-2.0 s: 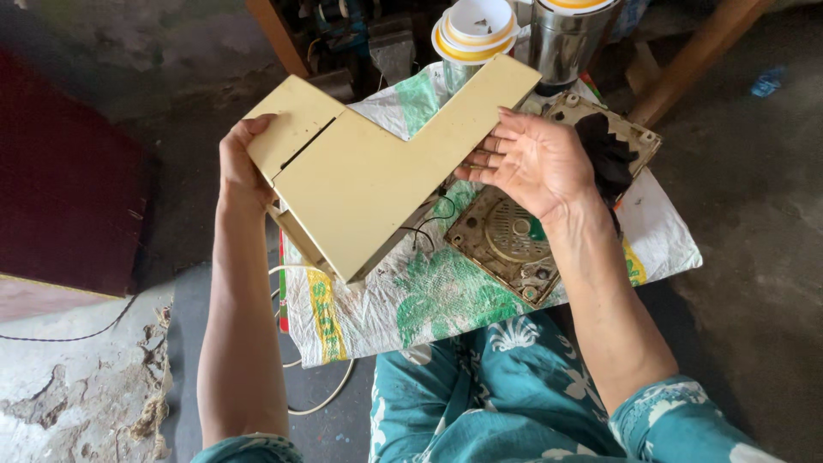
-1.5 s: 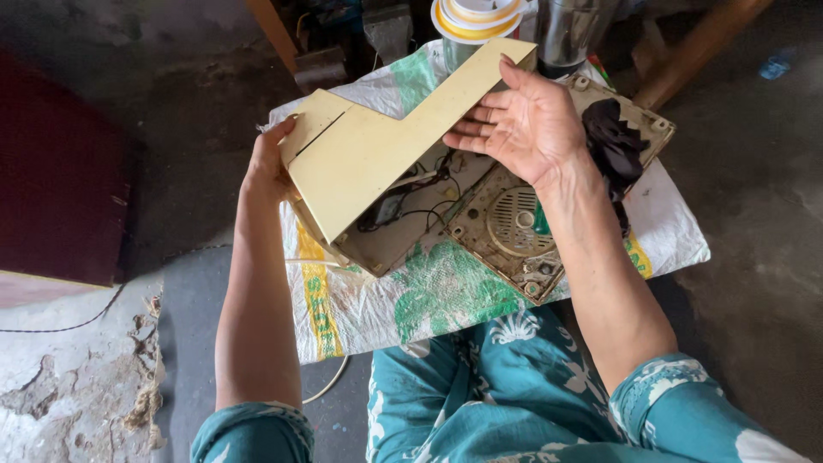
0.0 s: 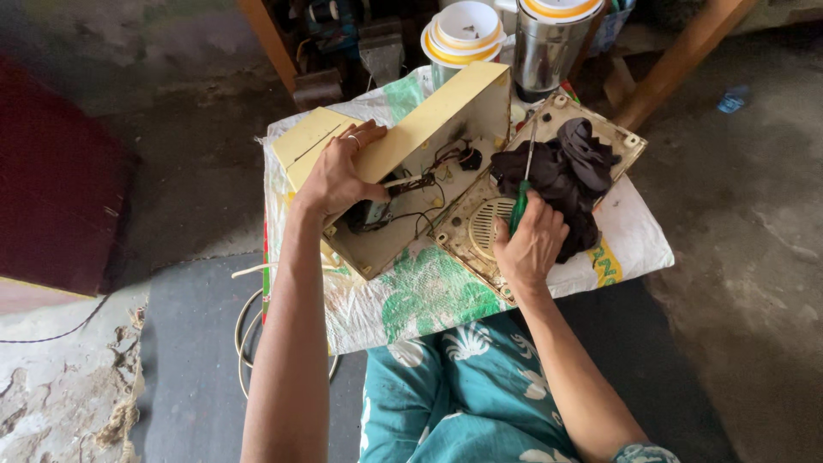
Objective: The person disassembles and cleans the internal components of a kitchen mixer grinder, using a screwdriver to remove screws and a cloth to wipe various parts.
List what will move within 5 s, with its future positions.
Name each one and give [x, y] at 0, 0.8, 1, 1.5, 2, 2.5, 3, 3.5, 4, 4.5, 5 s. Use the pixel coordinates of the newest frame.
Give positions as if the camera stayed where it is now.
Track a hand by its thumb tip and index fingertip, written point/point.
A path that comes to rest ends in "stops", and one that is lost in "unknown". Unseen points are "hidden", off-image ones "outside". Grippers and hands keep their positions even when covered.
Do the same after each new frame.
green-handled screwdriver: [525, 186] [491, 209] [465, 227] [442, 251] [436, 256] [434, 255] [435, 255] [435, 254] [432, 259] stops
left hand: [381, 200]/[381, 129] [357, 148]/[361, 123] [351, 143]/[356, 119] [348, 142]/[354, 118] [351, 136]/[353, 116] [352, 137]/[352, 115] [354, 133]/[354, 115] [404, 168]/[390, 123] [398, 185]/[397, 124] stops
right hand: [499, 216]/[531, 191] [491, 232]/[502, 214] [476, 247]/[484, 230] [467, 264]/[474, 252] [453, 264]/[459, 254] [451, 262]/[457, 258] [454, 262]/[458, 258] [448, 269]/[453, 255] [448, 273]/[453, 265] [443, 274]/[449, 265] [441, 276]/[446, 258]

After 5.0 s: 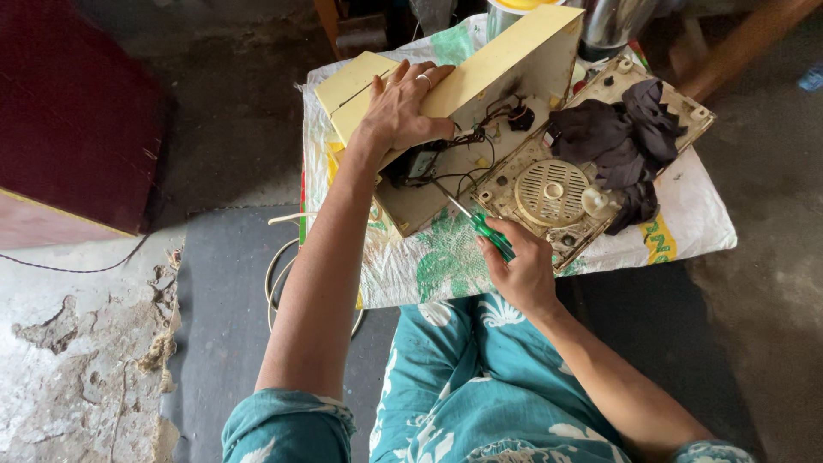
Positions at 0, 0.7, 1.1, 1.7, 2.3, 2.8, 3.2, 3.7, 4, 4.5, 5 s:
left hand: [448, 137]/[449, 67] [452, 139]/[447, 65] [451, 138]/[448, 67] [453, 129]/[438, 84] [452, 133]/[439, 79] stops

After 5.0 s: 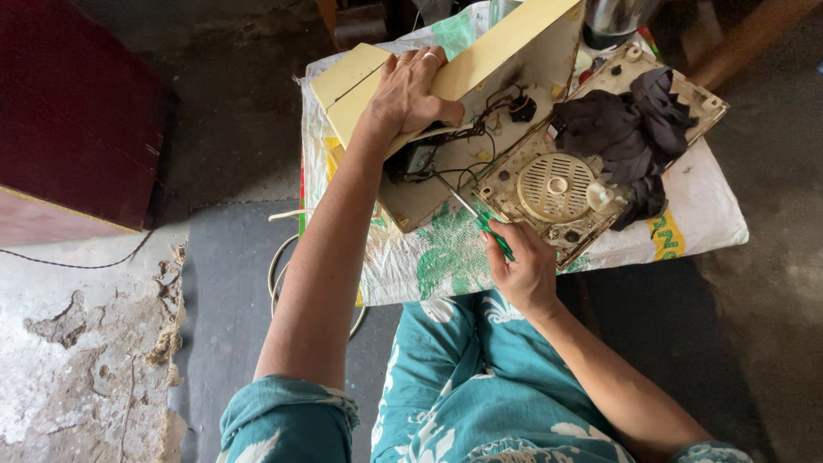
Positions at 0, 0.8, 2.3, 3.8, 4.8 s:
green-handled screwdriver: [480, 217] [480, 217] [472, 212] [529, 200] [413, 226]
left hand: [454, 121]/[440, 67] [453, 121]/[438, 67] [448, 125]/[438, 70] [472, 85]/[453, 67] [465, 119]/[449, 72]
right hand: [487, 234]/[492, 223] [486, 233]/[492, 222] [481, 234]/[477, 222] [540, 212]/[539, 200] [419, 238]/[419, 221]

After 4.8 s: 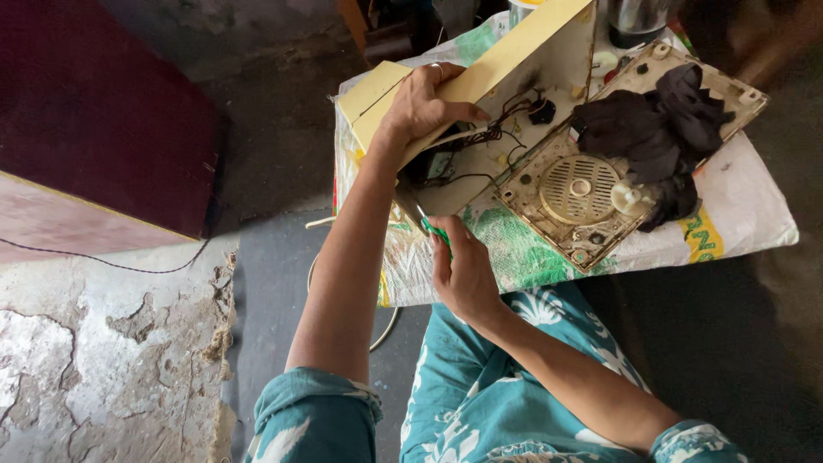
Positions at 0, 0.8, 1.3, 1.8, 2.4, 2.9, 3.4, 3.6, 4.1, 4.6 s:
left hand: [479, 118]/[463, 73] [481, 119]/[467, 77] [478, 121]/[465, 78] [480, 117]/[466, 76] [487, 116]/[462, 67] [487, 111]/[460, 77] [485, 114]/[461, 86] [488, 117]/[460, 86] [489, 116]/[462, 89] [490, 115]/[464, 82]
right hand: [434, 237]/[434, 220] [434, 239]/[434, 226] [441, 233]/[437, 220] [442, 233]/[438, 222] [437, 229]/[442, 214] [432, 242]/[433, 215] [429, 234]/[432, 219] [432, 226]/[434, 215] stops

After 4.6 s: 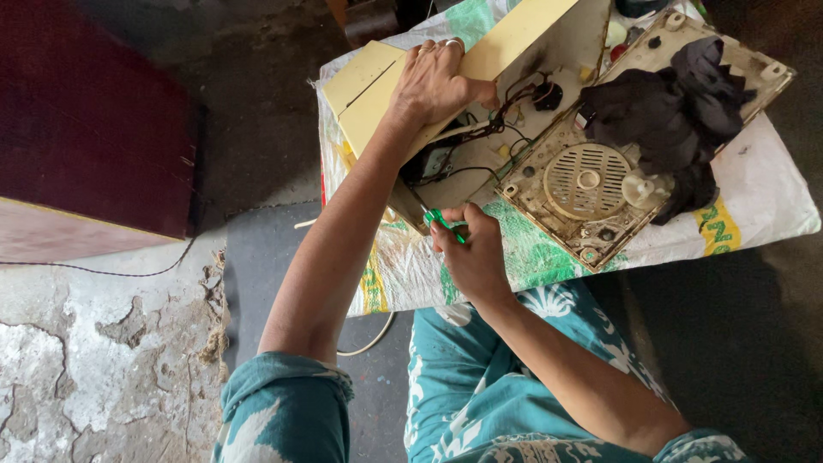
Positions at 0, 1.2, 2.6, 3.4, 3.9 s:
green-handled screwdriver: [431, 215] [429, 215] [453, 224] [473, 217] [472, 215]
left hand: [492, 104]/[461, 67] [505, 101]/[463, 68] [502, 96]/[467, 66] [493, 103]/[490, 82] [499, 96]/[463, 62]
right hand: [435, 226]/[437, 222] [441, 250]/[440, 217] [456, 237]/[461, 226] [477, 231]/[484, 220] [476, 228]/[484, 218]

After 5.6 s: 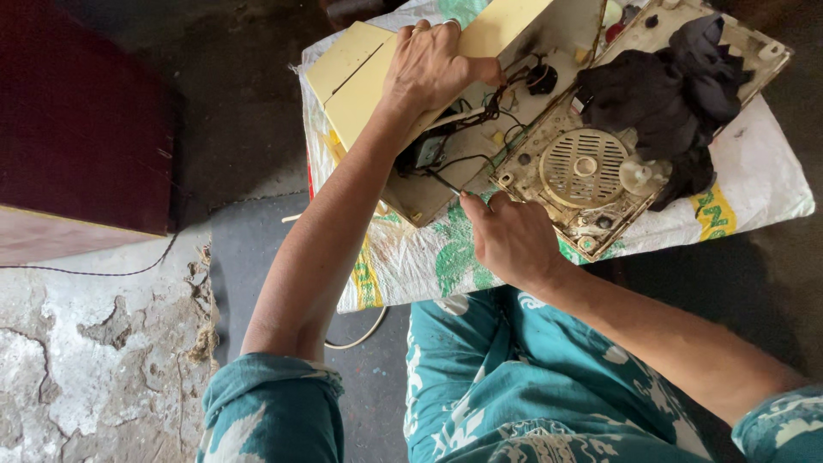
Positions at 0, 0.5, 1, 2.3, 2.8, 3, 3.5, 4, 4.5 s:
cream mixer grinder housing: [455, 89] [456, 88] [457, 89] [465, 96] stops
green-handled screwdriver: [460, 194] [462, 198] [471, 196] [502, 205] [511, 146] [525, 150] [525, 190] [496, 161] [488, 158]
left hand: [491, 89]/[482, 77] [490, 87]/[486, 77] [486, 85]/[488, 75] [457, 9]/[470, 15] [462, 19]/[458, 42] [462, 24]/[455, 42] [462, 27]/[454, 47] [461, 20]/[455, 38] [462, 23]/[453, 46]
right hand: [475, 220]/[467, 198] [470, 210]/[471, 204] [478, 200]/[474, 194] [512, 221]/[516, 208] [521, 162]/[525, 143] [532, 160]/[536, 145] [528, 203]/[535, 193] [504, 177]/[508, 165] [503, 167]/[502, 167]

